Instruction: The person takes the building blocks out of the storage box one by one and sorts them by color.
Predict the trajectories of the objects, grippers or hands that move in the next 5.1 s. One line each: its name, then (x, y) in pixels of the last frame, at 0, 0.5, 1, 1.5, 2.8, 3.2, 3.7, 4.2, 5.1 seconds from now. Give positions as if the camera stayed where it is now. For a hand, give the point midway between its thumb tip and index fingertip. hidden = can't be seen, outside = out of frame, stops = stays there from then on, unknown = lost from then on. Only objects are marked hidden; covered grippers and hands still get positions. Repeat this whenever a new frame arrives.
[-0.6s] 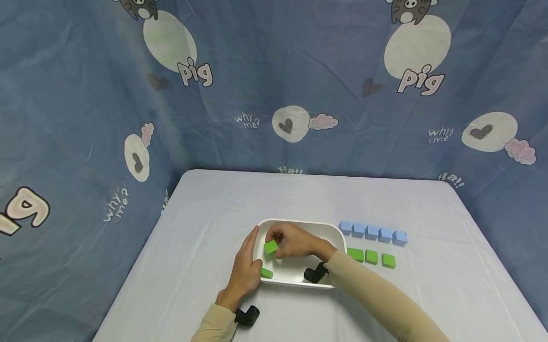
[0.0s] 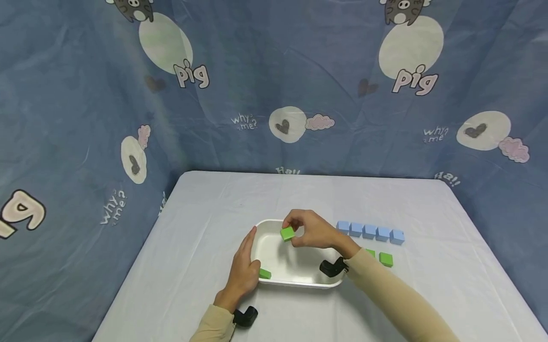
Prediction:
green square block: (288, 233) (317, 228) (354, 230) (384, 236) (402, 262) stops
right hand: (280, 235) (308, 228) (344, 230) (373, 237) (392, 263) (391, 261) (385, 241) (353, 227) (301, 218)

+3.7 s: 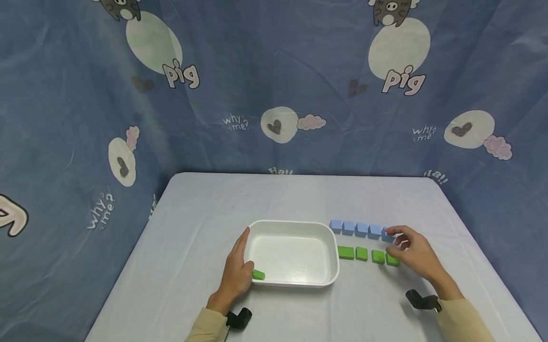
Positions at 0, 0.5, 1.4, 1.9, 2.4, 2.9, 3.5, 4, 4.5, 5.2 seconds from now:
green cube block: (259, 275) (259, 275) (259, 275) (259, 275) (259, 275) (259, 275) (259, 275) (258, 275) (258, 270) (261, 257)
right hand: (377, 239) (345, 226) (294, 218) (272, 218) (256, 230) (250, 253) (250, 271) (252, 275) (253, 268) (256, 257)

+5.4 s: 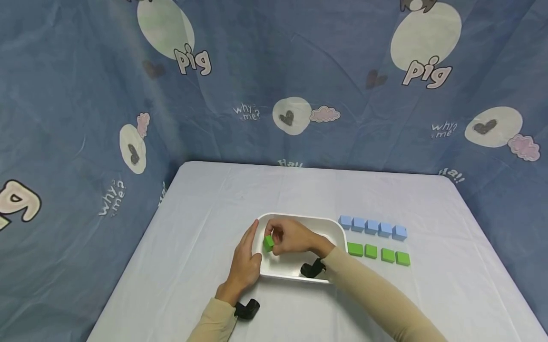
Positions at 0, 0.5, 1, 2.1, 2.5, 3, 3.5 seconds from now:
green cube block: (269, 242) (280, 230) (313, 223) (406, 234) (422, 244) (422, 251) (418, 256)
right hand: (264, 244) (275, 231) (307, 225) (396, 234) (413, 244) (413, 252) (410, 256)

